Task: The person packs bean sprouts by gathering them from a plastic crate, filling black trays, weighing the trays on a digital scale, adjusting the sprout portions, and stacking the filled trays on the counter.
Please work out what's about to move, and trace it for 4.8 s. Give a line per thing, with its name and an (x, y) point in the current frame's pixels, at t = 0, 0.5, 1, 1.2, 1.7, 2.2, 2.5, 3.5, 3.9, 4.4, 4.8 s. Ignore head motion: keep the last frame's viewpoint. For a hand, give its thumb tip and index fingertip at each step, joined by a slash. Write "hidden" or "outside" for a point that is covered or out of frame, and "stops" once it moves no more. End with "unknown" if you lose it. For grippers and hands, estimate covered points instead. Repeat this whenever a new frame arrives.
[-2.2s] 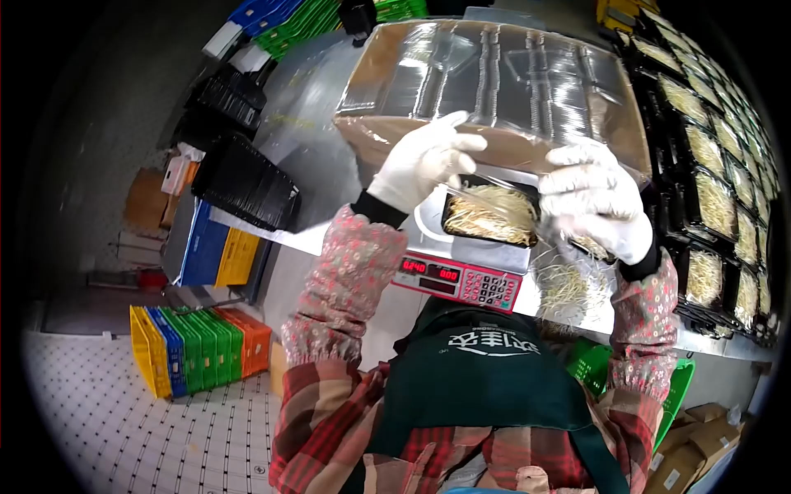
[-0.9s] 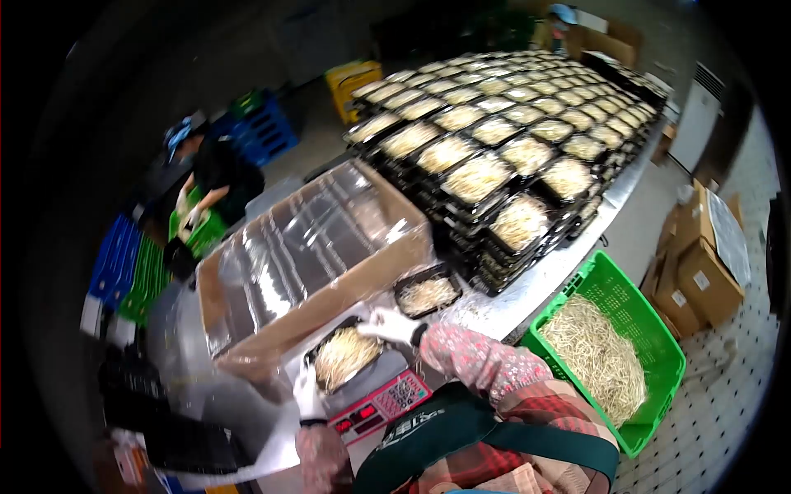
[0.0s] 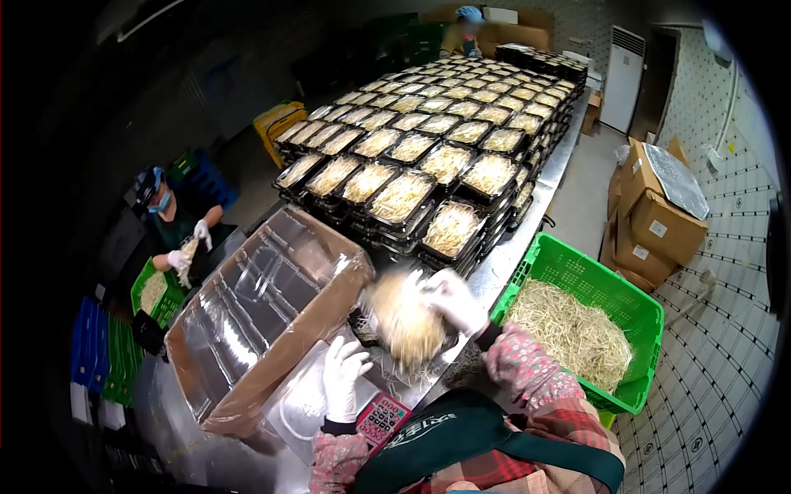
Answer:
black tray of bean sprouts: (405, 316) (452, 209) (442, 214) (449, 213) stops
cardboard box of clear lids: (262, 315) (262, 315) (262, 315) (262, 315) (260, 312) (264, 324) (258, 326) (244, 338) (238, 341) (239, 348) (241, 348)
clear plastic lid: (405, 314) (451, 206) (442, 211) (448, 212) stops
left hand: (356, 361)/(342, 340) (353, 359)/(352, 347) (367, 348)/(366, 337) (333, 360)/(317, 350) (246, 394)/(230, 386) (240, 397)/(231, 398) (235, 405)/(229, 407) (220, 429)/(211, 429) (214, 432)/(205, 432) (211, 435)/(202, 435) (235, 441)/(222, 435)
right hand: (422, 298)/(430, 286) (481, 213)/(481, 222) (425, 226)/(432, 200) (429, 219)/(434, 192) (357, 249)/(365, 238) (362, 244)/(364, 241) (352, 254)/(351, 251) (313, 285)/(314, 276) (304, 294)/(304, 284) (301, 302)/(302, 290) (363, 284)/(358, 277)

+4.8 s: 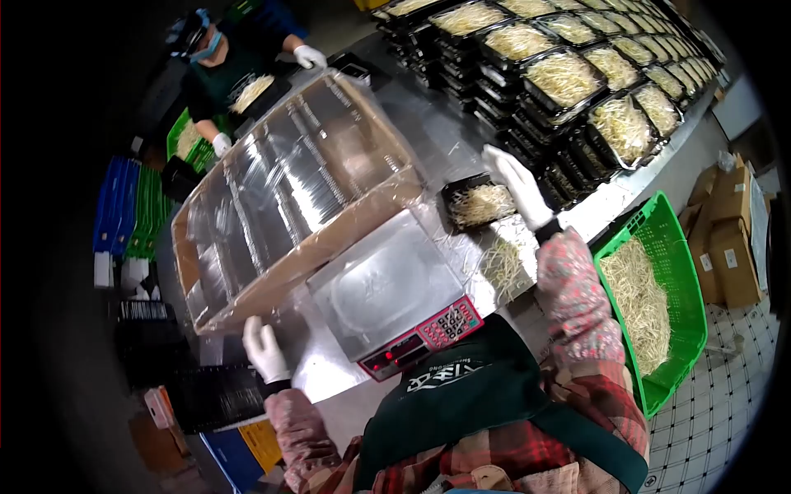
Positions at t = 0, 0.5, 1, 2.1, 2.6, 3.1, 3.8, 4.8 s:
black tray of bean sprouts: (480, 201) (480, 201) (480, 201) (452, 222) (434, 225) stops
red digital scale: (391, 294) (362, 316) (355, 314) stops
left hand: (268, 327)/(253, 318) (318, 340)/(309, 331) (360, 325)/(334, 311) (375, 279)/(368, 271) (503, 323)/(484, 278) (491, 314)/(463, 268) (499, 275)/(497, 269) (418, 253)/(407, 247)
right hand: (498, 163)/(487, 150) (400, 306)/(409, 275) (527, 203)/(534, 191) (494, 213)/(488, 207) (537, 221)/(538, 200) (520, 291)/(535, 239) (526, 248)/(524, 241) (457, 218)/(444, 198)

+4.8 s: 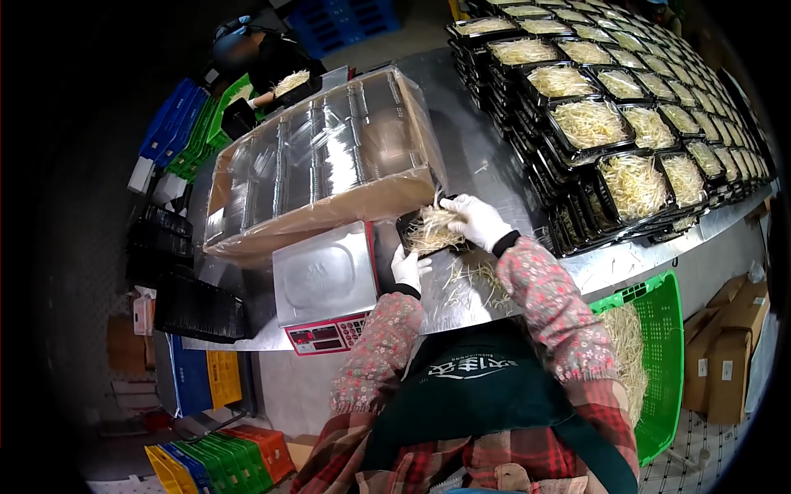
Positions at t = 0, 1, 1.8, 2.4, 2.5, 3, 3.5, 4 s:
black tray of bean sprouts: (433, 228) (414, 240) (430, 236) stops
left hand: (414, 249)/(408, 241) (385, 275)/(381, 260) (422, 281)/(423, 276) (614, 362)/(622, 341) (624, 370)/(626, 356) (628, 339)/(622, 330) (624, 324)/(635, 303) (581, 362)/(587, 356)
right hand: (451, 224)/(445, 203) (496, 209)/(510, 189) (525, 336)/(529, 323) (633, 449)/(640, 450) (636, 433)/(643, 441) (630, 404)/(636, 407) (641, 383)/(664, 363) (592, 397)/(597, 380)

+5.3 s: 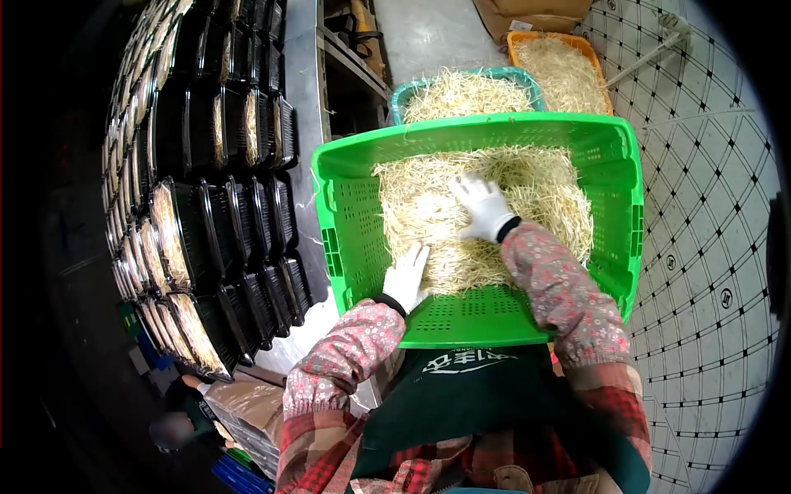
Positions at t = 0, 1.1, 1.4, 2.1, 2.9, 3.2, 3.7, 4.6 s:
black tray of bean sprouts: (304, 399) (304, 399) (304, 399) (304, 399) (308, 383) (308, 391) (314, 448) (324, 467)
handful of bean sprouts: hidden hidden hidden hidden (425, 264) (443, 245) (300, 474) (324, 475)
left hand: (427, 290)/(428, 247) (423, 275)/(431, 239) (403, 281)/(397, 254) (279, 387)/(277, 373) (315, 407)/(316, 407) (315, 417)/(316, 417) (316, 470)/(308, 464) (327, 477)/(314, 478)
right hand: (460, 233)/(454, 179) (457, 212)/(462, 194) (454, 227)/(456, 188) (439, 263)/(437, 203) (443, 287)/(431, 246) (455, 262)/(445, 235) (305, 471)/(287, 472) (336, 476)/(318, 474)

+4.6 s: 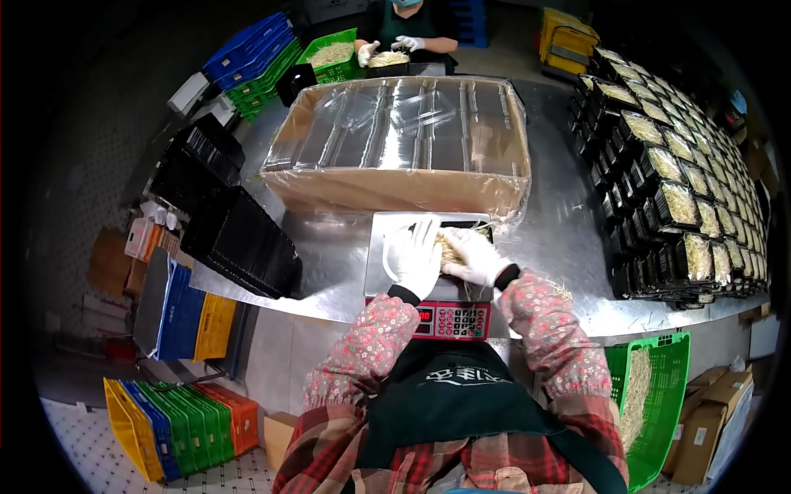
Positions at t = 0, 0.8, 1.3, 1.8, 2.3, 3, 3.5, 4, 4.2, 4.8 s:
black tray with a few sprouts: hidden hidden hidden hidden hidden (382, 171) (547, 218) (553, 251) stops
small bunch of bean sprouts: hidden hidden hidden (531, 219) (502, 197) (545, 144) (561, 238) stops
left hand: (439, 248)/(435, 221) (455, 261)/(448, 230) (464, 256)/(451, 227) (399, 239)/(388, 215) (240, 242)/(204, 233) (364, 226)/(370, 219) (459, 224)/(461, 186) (470, 259)/(460, 222) (469, 256)/(461, 224) (435, 242)/(426, 214)
right hand: (445, 267)/(442, 232) (468, 273)/(459, 225) (489, 258)/(493, 248) (550, 226)/(549, 221) (516, 205)/(512, 194) (550, 165)/(548, 149) (576, 227)/(579, 204) (502, 256)/(504, 216) (488, 256)/(495, 251) (512, 284)/(516, 246)

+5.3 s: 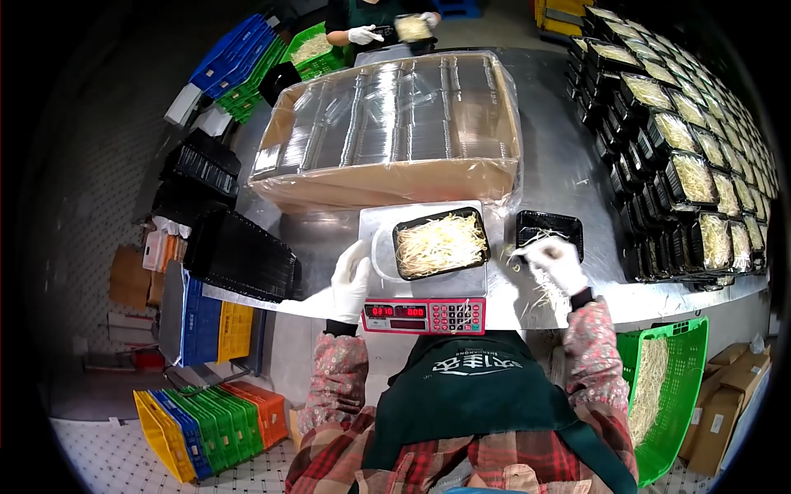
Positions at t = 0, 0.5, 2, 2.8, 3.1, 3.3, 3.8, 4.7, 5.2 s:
black tray of bean sprouts: (440, 243) (440, 243) (440, 243) (442, 247) (441, 244) (449, 242) (561, 146) (576, 138) (576, 138)
clear plastic lid: hidden hidden (453, 238) (441, 244) (441, 242) (451, 239) (561, 144) (577, 136) (577, 136)
left hand: (365, 260)/(359, 243) (447, 235)/(441, 233) (414, 246)/(418, 223) (400, 243)/(400, 235) (407, 278)/(404, 272) (410, 267)/(399, 268) (483, 242)/(484, 227) (400, 253)/(388, 235) (242, 258)/(232, 251)
right hand: (530, 258)/(529, 256) (437, 248)/(448, 214) (486, 212)/(479, 197) (472, 208)/(475, 215) (482, 259)/(491, 253) (490, 270)/(501, 264) (575, 155)/(578, 157) (618, 235)/(608, 234) (627, 352)/(648, 344)

